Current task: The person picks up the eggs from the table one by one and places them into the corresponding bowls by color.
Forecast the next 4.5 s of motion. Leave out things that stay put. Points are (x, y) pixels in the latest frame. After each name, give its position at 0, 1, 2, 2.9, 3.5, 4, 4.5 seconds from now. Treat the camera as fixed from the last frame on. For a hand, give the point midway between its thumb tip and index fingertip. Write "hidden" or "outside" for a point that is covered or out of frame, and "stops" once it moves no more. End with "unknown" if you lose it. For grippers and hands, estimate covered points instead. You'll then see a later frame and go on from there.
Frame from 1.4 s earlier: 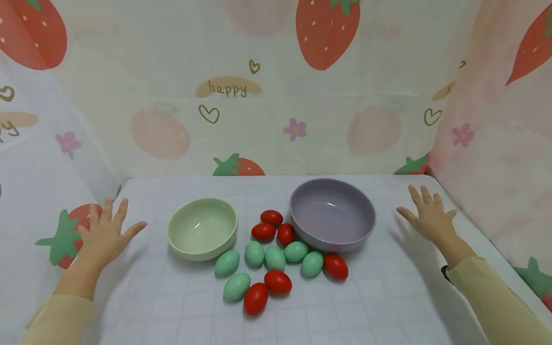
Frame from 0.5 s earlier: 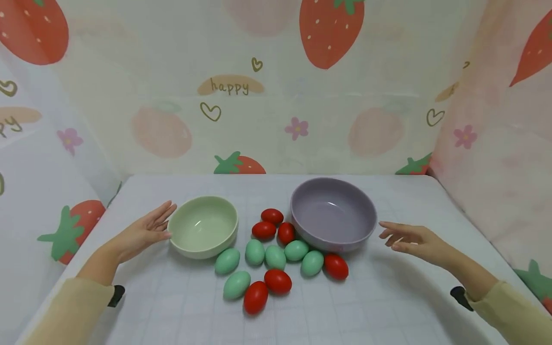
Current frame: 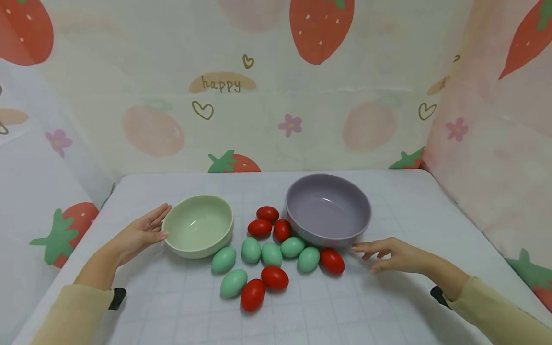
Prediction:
red egg: (332, 262) (332, 262) (334, 266) (320, 248) (289, 234) (261, 224) (243, 212)
right hand: (350, 253) (327, 258) (326, 258) (315, 240) (287, 224) (258, 214) (240, 202)

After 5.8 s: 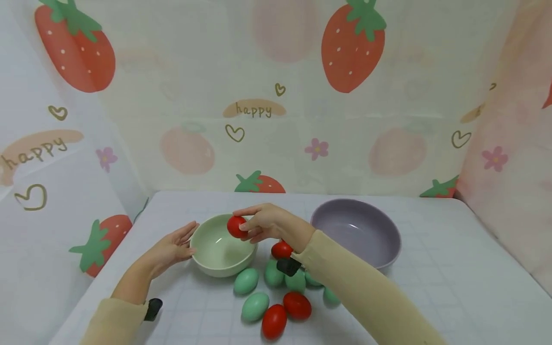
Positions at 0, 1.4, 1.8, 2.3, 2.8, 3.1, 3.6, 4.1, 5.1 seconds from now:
red egg: (238, 227) (215, 248) (211, 254) (213, 256) (211, 257) (213, 259) (235, 248) stops
right hand: (236, 217) (215, 242) (212, 251) (214, 250) (216, 247) (218, 245) (229, 234) (255, 225) (287, 262)

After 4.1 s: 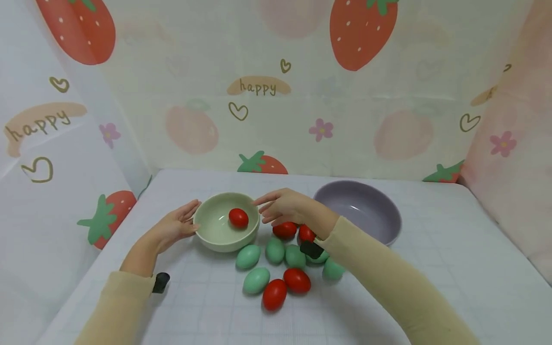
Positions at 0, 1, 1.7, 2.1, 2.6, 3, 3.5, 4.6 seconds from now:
red egg: (297, 280) (297, 280) (297, 280) (297, 282) (297, 282) (299, 269) (295, 247) (261, 211)
right hand: (257, 206) (288, 242) (290, 267) (289, 273) (290, 276) (293, 266) (289, 245) (256, 207)

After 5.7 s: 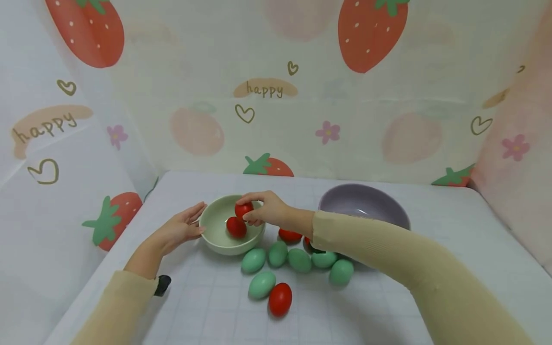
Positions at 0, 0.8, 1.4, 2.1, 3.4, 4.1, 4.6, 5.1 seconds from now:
red egg: (244, 210) (242, 216) (234, 223) (234, 224) (241, 224) stops
right hand: (239, 208) (238, 215) (229, 220) (228, 221) (239, 212) (259, 230) (274, 264) (279, 295)

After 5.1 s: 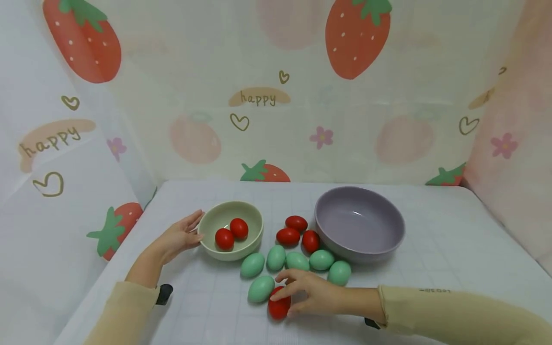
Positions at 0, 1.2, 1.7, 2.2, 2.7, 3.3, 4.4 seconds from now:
red egg: (279, 304) (281, 303) (282, 281) (277, 265) (269, 252) (260, 232) (241, 230)
right hand: (277, 296) (275, 298) (275, 279) (270, 261) (262, 249) (253, 231) (237, 229)

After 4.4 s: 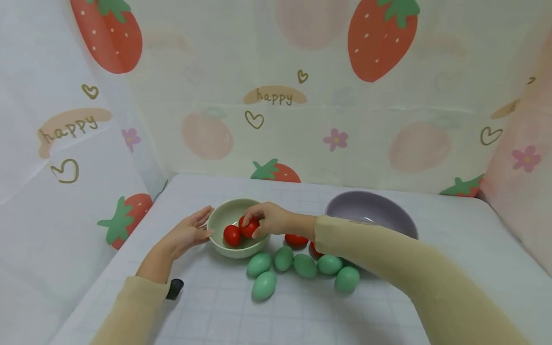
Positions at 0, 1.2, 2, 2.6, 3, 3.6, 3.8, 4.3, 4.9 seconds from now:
red egg: (251, 229) (244, 241) (249, 238) stops
red egg: (296, 240) (296, 240) (296, 240) (296, 240) (298, 237) (297, 238) (296, 238) (294, 238) (296, 226)
red egg: (307, 225) (307, 225) (307, 225) (307, 225) (307, 225) (307, 222) (310, 218) (318, 204) (325, 189)
right hand: (247, 228) (241, 236) (279, 219) (294, 231) (293, 232) (290, 234) (290, 234) (287, 233) (287, 224)

